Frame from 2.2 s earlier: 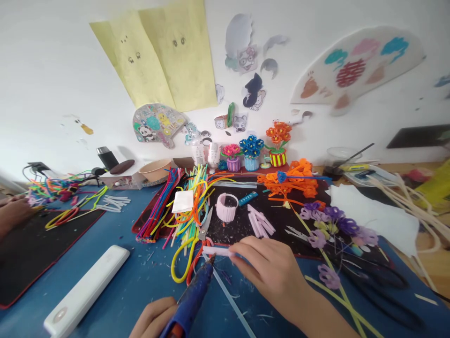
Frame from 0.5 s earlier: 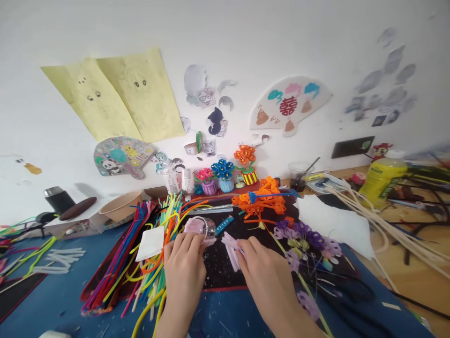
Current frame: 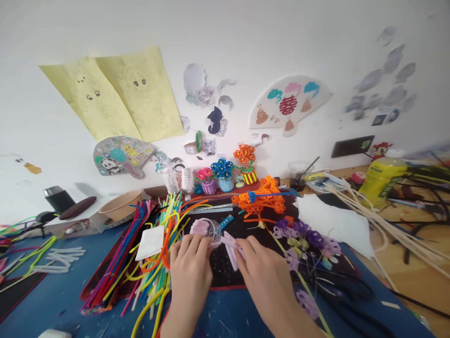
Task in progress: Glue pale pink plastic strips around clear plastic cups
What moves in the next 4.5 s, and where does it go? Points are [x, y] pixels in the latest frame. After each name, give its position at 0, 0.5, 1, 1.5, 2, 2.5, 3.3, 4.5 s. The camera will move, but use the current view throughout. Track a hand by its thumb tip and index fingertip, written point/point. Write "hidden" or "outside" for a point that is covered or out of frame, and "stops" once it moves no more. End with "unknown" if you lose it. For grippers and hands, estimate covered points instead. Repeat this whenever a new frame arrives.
clear plastic cup partly covered in pink strips: [205, 234] [211, 238] [214, 241] [216, 243] stops
left hand: [205, 246]/[212, 246] [216, 247]/[221, 244] [221, 250]/[227, 248] [224, 254]/[230, 248] [224, 257]/[230, 252] [224, 267]/[234, 262] [218, 266]/[231, 258] [222, 272]/[233, 262]
right hand: [240, 246]/[239, 250] [236, 247]/[231, 248] [232, 246]/[230, 249] [232, 245]/[230, 250] [231, 246]/[231, 248] [228, 246]/[236, 239] [239, 247]/[230, 254] [225, 258]/[234, 260]

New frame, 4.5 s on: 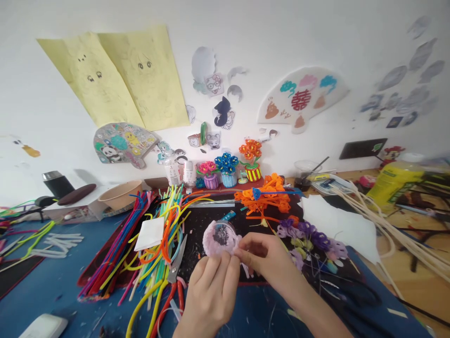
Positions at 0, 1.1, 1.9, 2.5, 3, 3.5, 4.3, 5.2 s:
pale pink plastic strip: [235, 247] [241, 278] [237, 276] [233, 271] [236, 274] [237, 275] [239, 275] [238, 279]
clear plastic cup partly covered in pink strips: [221, 241] [232, 281] [228, 277] [229, 267] [232, 270] [232, 271] [231, 274] [230, 278]
left hand: [225, 270]/[237, 259] [226, 252]/[211, 234] [225, 250]/[210, 236] [225, 256]/[213, 234] [229, 263]/[216, 234] [230, 264]/[216, 233] [226, 254]/[229, 254] [228, 255]/[224, 257]
right hand: [229, 255]/[236, 258] [233, 257]/[231, 256] [230, 269]/[227, 257] [233, 258]/[227, 254] [237, 266]/[232, 256] [236, 267]/[238, 258] [237, 251]/[233, 249] [234, 257]/[234, 260]

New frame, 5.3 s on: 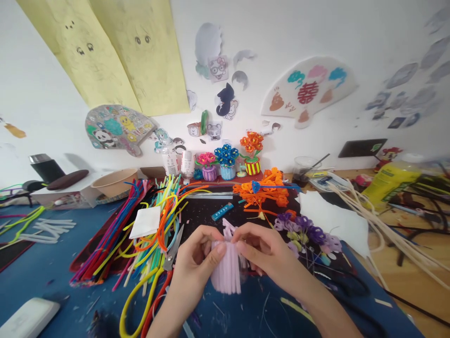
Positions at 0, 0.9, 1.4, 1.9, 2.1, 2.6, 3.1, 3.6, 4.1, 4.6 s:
pale pink plastic strip: [236, 268] [233, 261] [230, 249] [234, 247] [234, 247] [235, 253] [234, 250] [236, 243] [232, 233] [231, 232]
clear plastic cup partly covered in pink strips: [229, 267] [225, 260] [225, 248] [230, 246] [231, 245] [229, 252] [228, 249] [231, 243] [232, 240] [232, 231]
left hand: [227, 244]/[222, 246] [222, 241]/[216, 238] [224, 247]/[221, 228] [230, 257]/[226, 226] [230, 257]/[225, 223] [230, 242]/[228, 233] [232, 248]/[227, 232] [232, 253]/[228, 222] [231, 249]/[225, 219] [211, 246]/[223, 229]
right hand: [233, 244]/[232, 249] [229, 250]/[228, 246] [235, 246]/[225, 229] [234, 251]/[235, 230] [234, 258]/[235, 222] [235, 239]/[233, 223] [232, 258]/[234, 222] [237, 264]/[237, 217] [242, 261]/[239, 212] [246, 238]/[239, 215]

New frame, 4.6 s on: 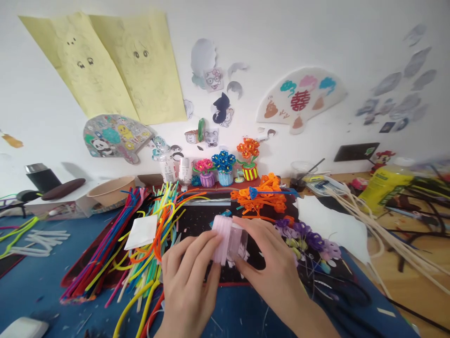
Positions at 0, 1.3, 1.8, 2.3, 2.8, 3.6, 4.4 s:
pale pink plastic strip: [228, 241] [235, 234] [232, 241] [231, 240] [234, 237] [237, 248] [239, 247]
clear plastic cup partly covered in pink strips: [229, 240] [236, 235] [236, 243] [242, 246] [242, 243] [230, 248] [233, 247]
left hand: [208, 257]/[220, 239] [214, 267]/[230, 251] [211, 262]/[222, 240] [216, 263]/[229, 241] [220, 265]/[230, 237] [211, 271]/[229, 259] [212, 268]/[227, 259]
right hand: [244, 247]/[235, 224] [245, 241]/[247, 222] [246, 257]/[239, 223] [248, 260]/[238, 226] [249, 254]/[243, 221] [235, 262]/[239, 227] [240, 262]/[241, 227]

